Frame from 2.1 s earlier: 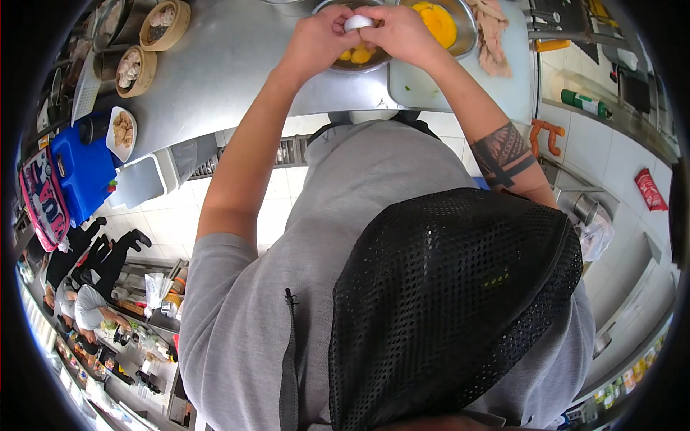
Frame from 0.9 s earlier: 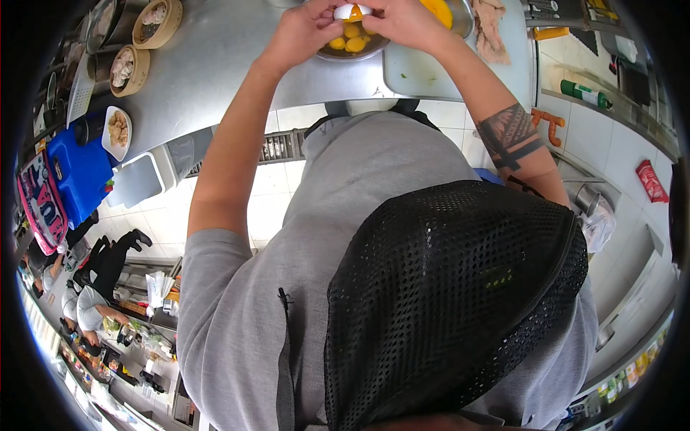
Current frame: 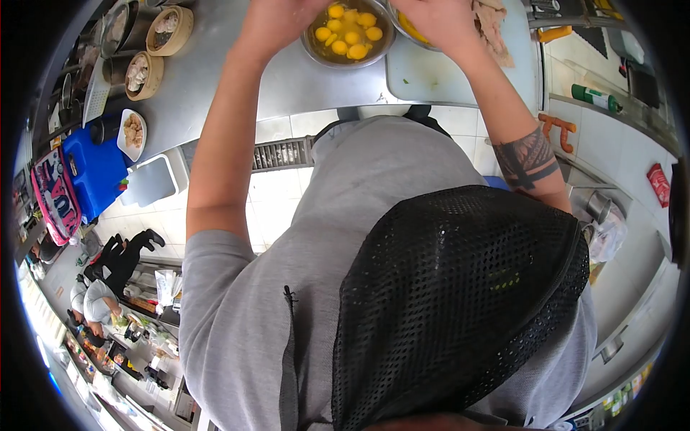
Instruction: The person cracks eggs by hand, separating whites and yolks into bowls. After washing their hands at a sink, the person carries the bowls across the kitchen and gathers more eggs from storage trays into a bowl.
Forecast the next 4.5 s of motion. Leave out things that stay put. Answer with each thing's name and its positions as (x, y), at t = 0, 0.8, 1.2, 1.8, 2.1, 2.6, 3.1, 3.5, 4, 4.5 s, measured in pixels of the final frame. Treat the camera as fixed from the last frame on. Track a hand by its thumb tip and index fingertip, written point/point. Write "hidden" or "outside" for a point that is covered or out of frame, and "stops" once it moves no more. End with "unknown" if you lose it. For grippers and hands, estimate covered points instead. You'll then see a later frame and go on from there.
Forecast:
white egg / larger eggshell half: hidden outside outside (631, 230) (634, 258) (621, 144) hidden hidden hidden hidden
small eggshell piece: hidden outside outside (486, 48) (562, 120) (597, 102) hidden hidden hidden hidden
small steel bowl: (347, 30) (347, 30) (347, 30) (347, 30) (347, 30) (347, 30) (347, 30) (347, 30) (346, 29) (364, 87)
left hand: outside outside outside (472, 44)/(485, 39) (558, 117)/(562, 112) (590, 108)/(595, 92) (483, 134)/(488, 112) (340, 175)/(330, 168) (263, 183)/(262, 177) (296, 174)/(295, 159)
right hand: outside (383, 6)/outside (390, 14)/outside (630, 250)/(646, 230) (631, 262)/(631, 238) (614, 147)/(629, 145) (562, 121)/(551, 120) (436, 85)/(418, 105) (355, 56)/(347, 67) (383, 116)/(376, 123)

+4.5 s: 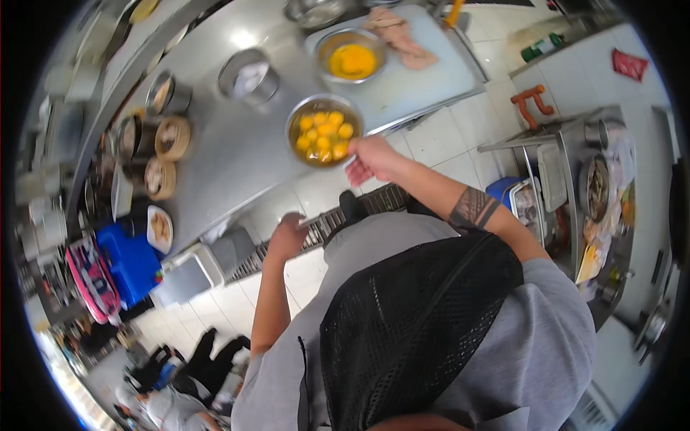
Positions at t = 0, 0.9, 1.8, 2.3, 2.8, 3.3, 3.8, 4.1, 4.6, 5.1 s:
small steel bowl: (325, 131) (562, 121) (536, 9) outside outside outside (595, 25) (599, 33) (595, 21) outside
left hand: (306, 229)/(301, 217) (514, 128)/(512, 116) outside outside outside outside outside outside outside outside
right hand: (349, 147)/(348, 157) (564, 139)/(555, 143) (544, 19)/(540, 23) outside outside outside (592, 24)/(591, 26) (598, 34)/(598, 36) (596, 21)/(593, 22) outside

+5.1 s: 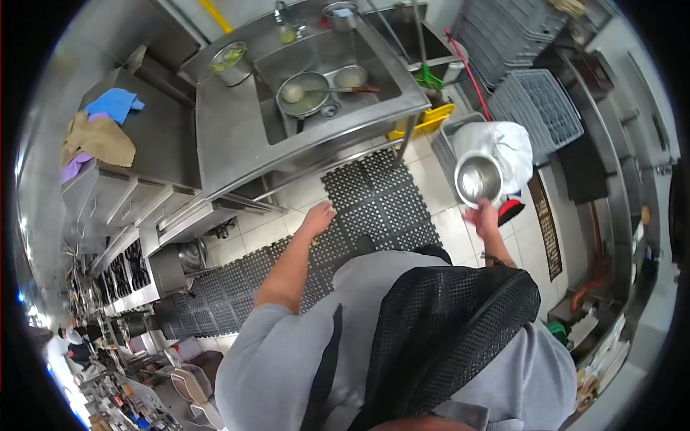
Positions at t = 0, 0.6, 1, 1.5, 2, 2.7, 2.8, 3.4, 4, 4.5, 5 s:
small steel bowl: (479, 179) (301, 94) (288, 92) (288, 92) (288, 92) (288, 92) (292, 92) (285, 66) (288, 50) (286, 55) (287, 43)
left hand: (333, 212)/(332, 207) (297, 144)/(294, 140) (303, 102)/(300, 99) (292, 29)/(284, 29) (288, 42)/(299, 42) (291, 94)/(282, 94) (292, 101)/(285, 101) (289, 83)/(287, 85) (283, 58)/(293, 63) (292, 67)/(293, 74) (296, 61)/(301, 65)
right hand: (479, 200)/(474, 202) (308, 91)/(312, 100) (297, 24)/(298, 19) (283, 34)/(272, 46) (277, 47)/(277, 51) (283, 56)/(288, 62) (276, 48)/(280, 56) (281, 46)/(284, 50) (289, 65)/(290, 67) (290, 60)/(290, 63) (285, 39)/(284, 41)

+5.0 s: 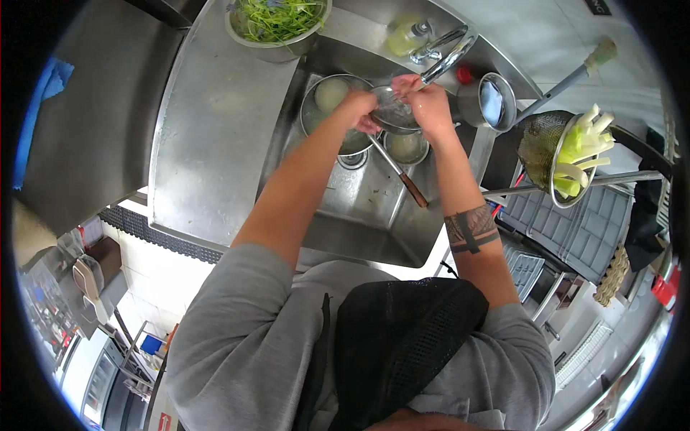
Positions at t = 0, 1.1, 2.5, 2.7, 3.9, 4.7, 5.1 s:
small steel bowl: (396, 110) (375, 211) (122, 280) (113, 301) (101, 367) (82, 355) (71, 341)
steel bowl of broken yolks: hidden hidden hidden hidden (67, 343) (63, 324) (62, 315)
left hand: (378, 104)/(378, 106) (358, 193)/(380, 175) (197, 361)/(200, 359) (212, 375)/(215, 372) (116, 371)/(117, 370) (90, 356)/(90, 355) (77, 341)/(78, 340)
right hand: (402, 84)/(397, 81) (399, 178)/(399, 147) (130, 266)/(135, 265) (109, 286)/(113, 283) (101, 358)/(102, 355) (65, 318)/(67, 316) (66, 317)/(66, 314)

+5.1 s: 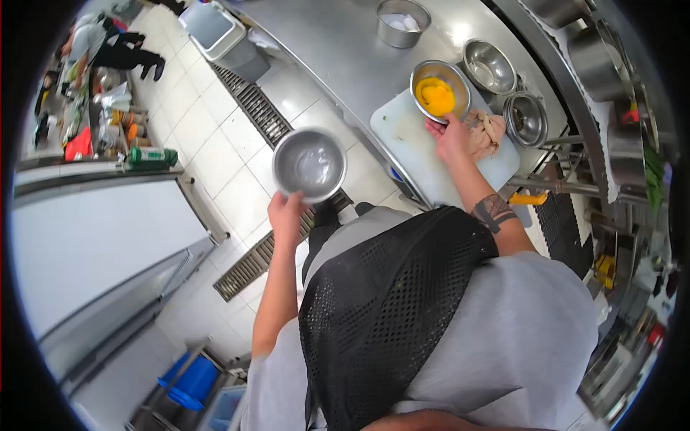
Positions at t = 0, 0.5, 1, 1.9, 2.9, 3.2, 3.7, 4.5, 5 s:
small steel bowl: (309, 165) (346, 54) (326, 22) (326, 22) (326, 22) hidden hidden hidden hidden
steel bowl of broken yolks: (440, 92) (447, 84) outside outside outside (153, 21) (119, 30) (109, 20) (108, 8)
steel pot of white eggs: (402, 23) (402, 23) (402, 23) (402, 23) (238, 22) (175, 50) (147, 57) (126, 37) (121, 23)
left hand: (299, 191)/(298, 190) (335, 71)/(329, 79) (194, 164)/(197, 167) (240, 45)/(247, 45) (218, 22)/(223, 25) (158, 59)/(161, 63) (137, 63)/(138, 66) (122, 38)/(121, 41) (116, 26)/(116, 27)
right hand: (445, 115)/(443, 113) (451, 109)/(452, 110) (317, 9)/(315, 10) outside outside (171, 17)/(172, 18) (140, 24)/(140, 26) (123, 13)/(123, 15) (121, 5)/(121, 6)

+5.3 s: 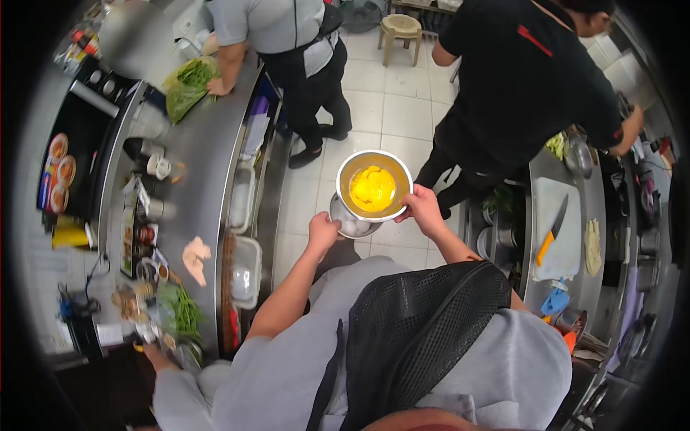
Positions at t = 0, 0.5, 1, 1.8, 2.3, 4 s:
steel bowl of broken yolks: (374, 185) (388, 81) (419, 56) (528, 36) (584, 87) hidden
steel pot of white eggs: (353, 215) hidden hidden outside outside outside
left hand: (338, 223)/(333, 225) (362, 96)/(362, 96) (393, 60)/(396, 63) (438, 16)/(439, 19) outside/(425, 0) outside
right hand: (403, 199)/(396, 196) (402, 94)/(400, 94) (426, 67)/(425, 68) (522, 38)/(522, 41) (578, 85)/(582, 92) (568, 76)/(568, 74)

